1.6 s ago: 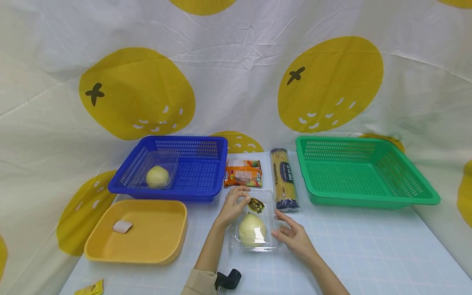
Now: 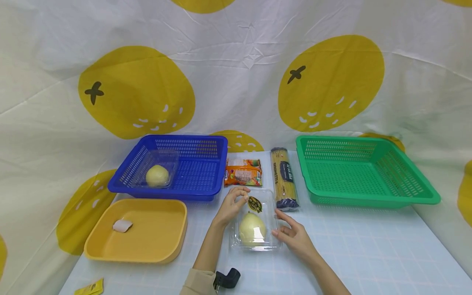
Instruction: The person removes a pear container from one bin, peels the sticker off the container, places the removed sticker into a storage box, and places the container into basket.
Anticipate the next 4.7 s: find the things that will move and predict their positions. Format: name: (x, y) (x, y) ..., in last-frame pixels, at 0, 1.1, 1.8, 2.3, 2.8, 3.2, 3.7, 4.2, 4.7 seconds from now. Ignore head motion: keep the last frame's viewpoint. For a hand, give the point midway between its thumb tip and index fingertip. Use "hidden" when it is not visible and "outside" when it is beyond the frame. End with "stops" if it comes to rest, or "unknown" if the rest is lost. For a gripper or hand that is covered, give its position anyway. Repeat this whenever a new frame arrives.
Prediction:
round black and yellow sticker: (254, 204) (253, 203) (252, 202) (251, 199) (245, 199) (226, 205) (185, 208) (165, 218) (167, 225)
left hand: (247, 202) (247, 201) (245, 200) (244, 198) (237, 200) (215, 206) (173, 209) (154, 217) (158, 225)

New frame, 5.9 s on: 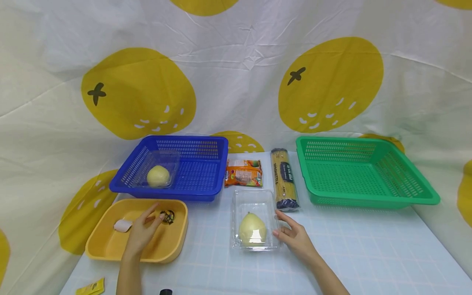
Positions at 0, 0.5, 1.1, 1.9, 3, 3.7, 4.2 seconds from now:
left hand: (157, 210) (162, 208) (201, 208) (235, 216) (236, 225) (240, 225) (239, 220)

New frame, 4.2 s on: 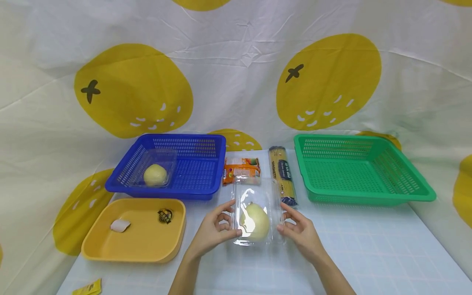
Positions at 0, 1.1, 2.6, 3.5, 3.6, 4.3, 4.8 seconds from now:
clear plastic container with pear: (256, 211) (241, 174) (201, 152) (193, 157) (194, 159) stops
left hand: (237, 218) (214, 183) (176, 159) (169, 165) stops
right hand: (279, 218) (260, 180) (214, 156) (204, 163) stops

